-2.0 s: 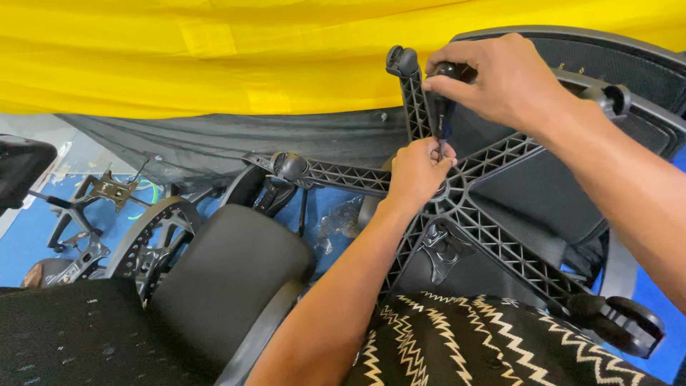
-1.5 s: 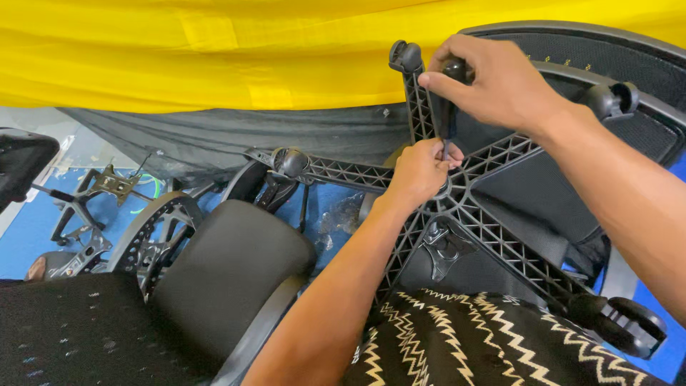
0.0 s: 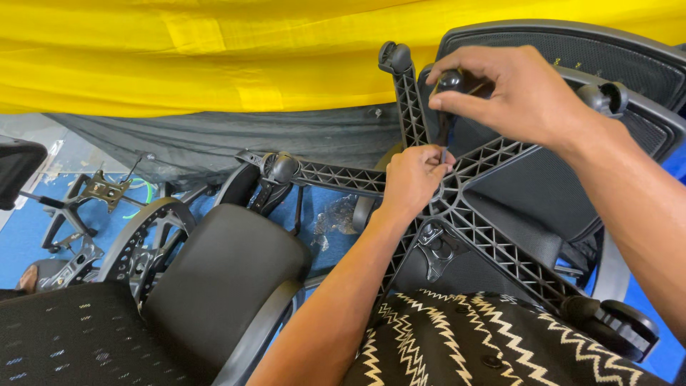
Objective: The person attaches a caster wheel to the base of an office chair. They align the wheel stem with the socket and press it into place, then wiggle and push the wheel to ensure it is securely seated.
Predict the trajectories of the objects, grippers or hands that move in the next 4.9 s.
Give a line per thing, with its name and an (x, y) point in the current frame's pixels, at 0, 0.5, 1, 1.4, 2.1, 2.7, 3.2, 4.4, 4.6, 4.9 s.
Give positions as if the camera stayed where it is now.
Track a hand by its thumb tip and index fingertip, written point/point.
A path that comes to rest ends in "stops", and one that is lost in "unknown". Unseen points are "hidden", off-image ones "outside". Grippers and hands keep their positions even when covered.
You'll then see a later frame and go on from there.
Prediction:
black-handled screwdriver: (447, 113) (452, 115) (456, 111) (454, 115) (444, 117) (429, 121) (435, 132) (435, 126) (436, 125) (436, 119)
left hand: (448, 165)/(451, 157) (445, 166)/(450, 159) (443, 165)/(443, 158) (441, 175)/(443, 168) (438, 177)/(443, 168) (436, 172)/(443, 158) (436, 163)/(440, 139) (443, 153)/(428, 130) (443, 151)/(430, 130) (441, 145)/(423, 126)
right hand: (436, 105)/(432, 79) (445, 109)/(439, 82) (451, 98)/(446, 75) (453, 97)/(435, 76) (441, 108)/(425, 77) (434, 112)/(416, 80) (436, 139)/(415, 113) (437, 135)/(422, 103) (442, 130)/(420, 100) (432, 133)/(438, 95)

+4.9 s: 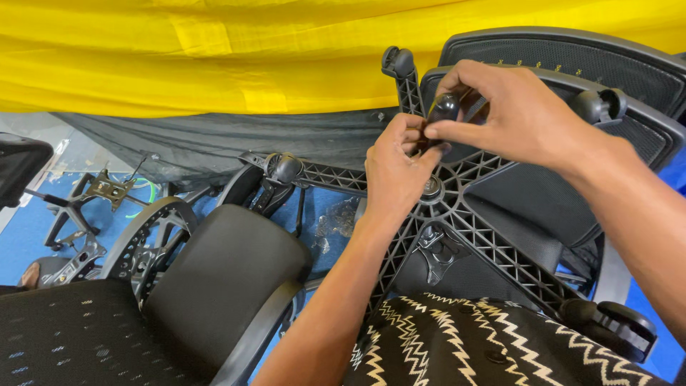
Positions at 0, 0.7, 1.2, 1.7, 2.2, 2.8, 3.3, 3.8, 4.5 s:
left hand: (444, 147)/(426, 128) (446, 149)/(420, 125) (439, 150)/(412, 130) (442, 148)/(422, 127) (442, 146)/(426, 121) (442, 148)/(428, 126) (444, 145)/(428, 123) (443, 141)/(426, 115) (447, 153)/(430, 135)
right hand: (435, 134)/(442, 97) (440, 128)/(436, 94) (428, 134)/(437, 99) (436, 135)/(435, 100) (441, 139)/(428, 94) (445, 123)/(428, 102) (448, 128)/(427, 104) (447, 131)/(428, 104) (441, 136)/(443, 106)

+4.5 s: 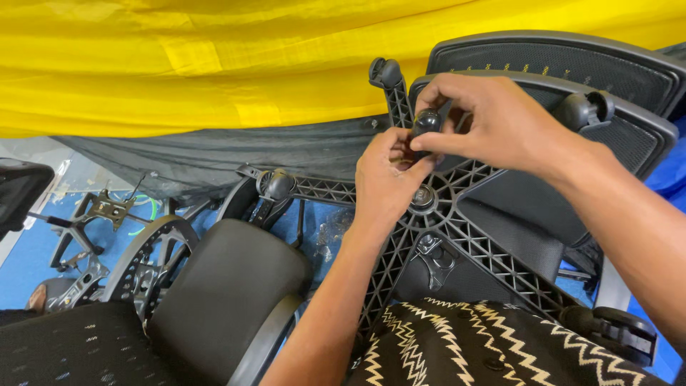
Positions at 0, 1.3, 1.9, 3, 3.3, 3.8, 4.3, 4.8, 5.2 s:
black-handled screwdriver: (424, 132) (435, 137) (428, 144) (431, 142) (430, 142) (431, 141) (434, 140) (447, 132) (450, 146)
left hand: (435, 160)/(417, 143) (439, 163)/(430, 136) (428, 170)/(415, 144) (429, 175)/(430, 156) (432, 186)/(426, 157) (418, 189)/(423, 183) (425, 190)/(426, 182) stops
right hand: (426, 145)/(427, 114) (433, 150)/(420, 115) (426, 161)/(404, 124) (423, 145)/(412, 121) (423, 140)/(416, 126) (423, 141)/(418, 124) (428, 141)/(421, 123) (437, 135)/(458, 112) (460, 159)/(438, 130)

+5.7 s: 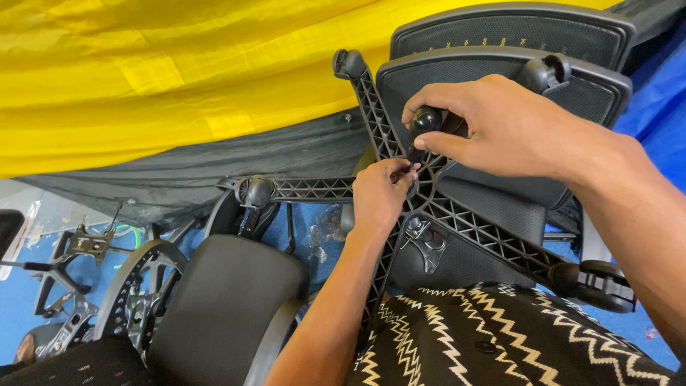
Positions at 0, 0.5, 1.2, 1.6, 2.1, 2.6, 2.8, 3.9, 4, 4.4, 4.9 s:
black-handled screwdriver: (422, 133) (425, 131) (418, 136) (409, 129) (396, 130) (389, 125) stops
left hand: (412, 174)/(410, 165) (409, 177)/(413, 168) (406, 173)/(402, 167) (402, 174)/(402, 168) (400, 176)/(403, 169) (394, 173)/(396, 170) (399, 174)/(398, 169) (393, 176)/(395, 166) (394, 176)/(397, 166) (398, 176)/(399, 168) (412, 162)/(387, 139)
right hand: (421, 148)/(412, 120) (410, 139)/(426, 112) (395, 137)/(425, 120) (385, 136)/(394, 112) (382, 143)/(380, 115) (382, 137)/(377, 103) (379, 140)/(373, 106) (372, 131)/(377, 110) (371, 129)/(378, 111) (374, 123)/(384, 111) (376, 128)/(392, 108)

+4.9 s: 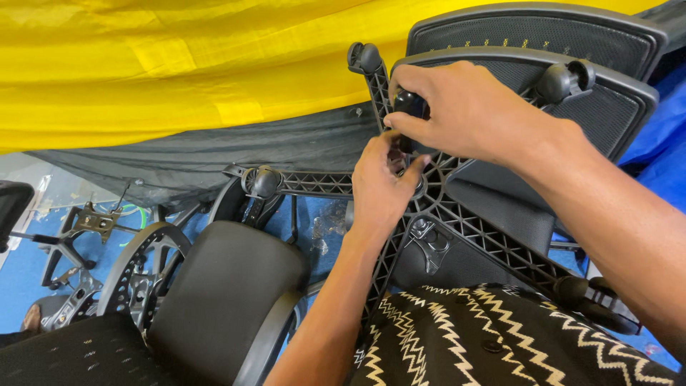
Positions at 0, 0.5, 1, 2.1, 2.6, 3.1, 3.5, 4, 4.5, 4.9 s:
black-handled screwdriver: (406, 122) (405, 120) (402, 127) (398, 135) (414, 137) (442, 136) (436, 135) (455, 125) (469, 124) (473, 130)
left hand: (427, 160)/(403, 134) (414, 147)/(407, 137) (411, 147)/(401, 125) (413, 163)/(407, 135) (425, 163)/(430, 140) (443, 154)/(440, 131) (448, 148)/(431, 128) (463, 145)/(450, 120) (473, 148)/(455, 125) (485, 163)/(458, 115)
right hand: (394, 124)/(412, 103) (402, 128)/(410, 94) (402, 139)/(412, 112) (398, 154)/(399, 123) (420, 153)/(403, 123) (430, 153)/(426, 107) (434, 151)/(449, 121) (444, 138)/(463, 100) (463, 136)/(497, 114) (462, 142)/(478, 119)

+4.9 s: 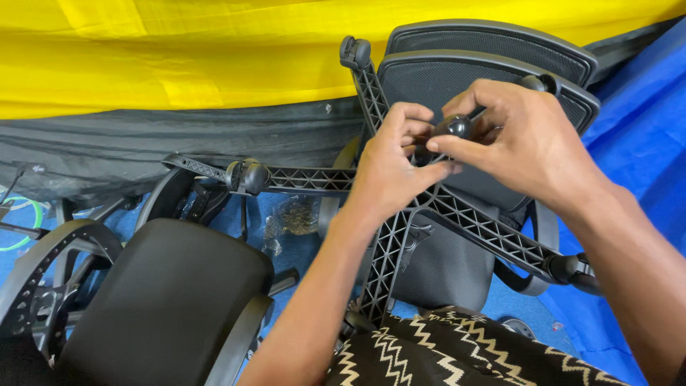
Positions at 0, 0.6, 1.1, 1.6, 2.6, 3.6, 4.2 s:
black-handled screwdriver: (443, 136) (451, 127) (454, 125) (456, 128) (463, 140) (446, 137) (431, 119)
left hand: (448, 170)/(425, 123) (452, 150)/(440, 124) (448, 148)/(432, 124) (453, 154)/(441, 124) (453, 162)/(448, 134) (448, 161)/(438, 135) (442, 138)/(424, 123)
right hand: (440, 145)/(451, 125) (451, 135)/(477, 119) (457, 122)/(466, 103) (449, 130)/(464, 111) (461, 136)/(486, 127) (439, 143)/(470, 134) (420, 85)/(437, 76)

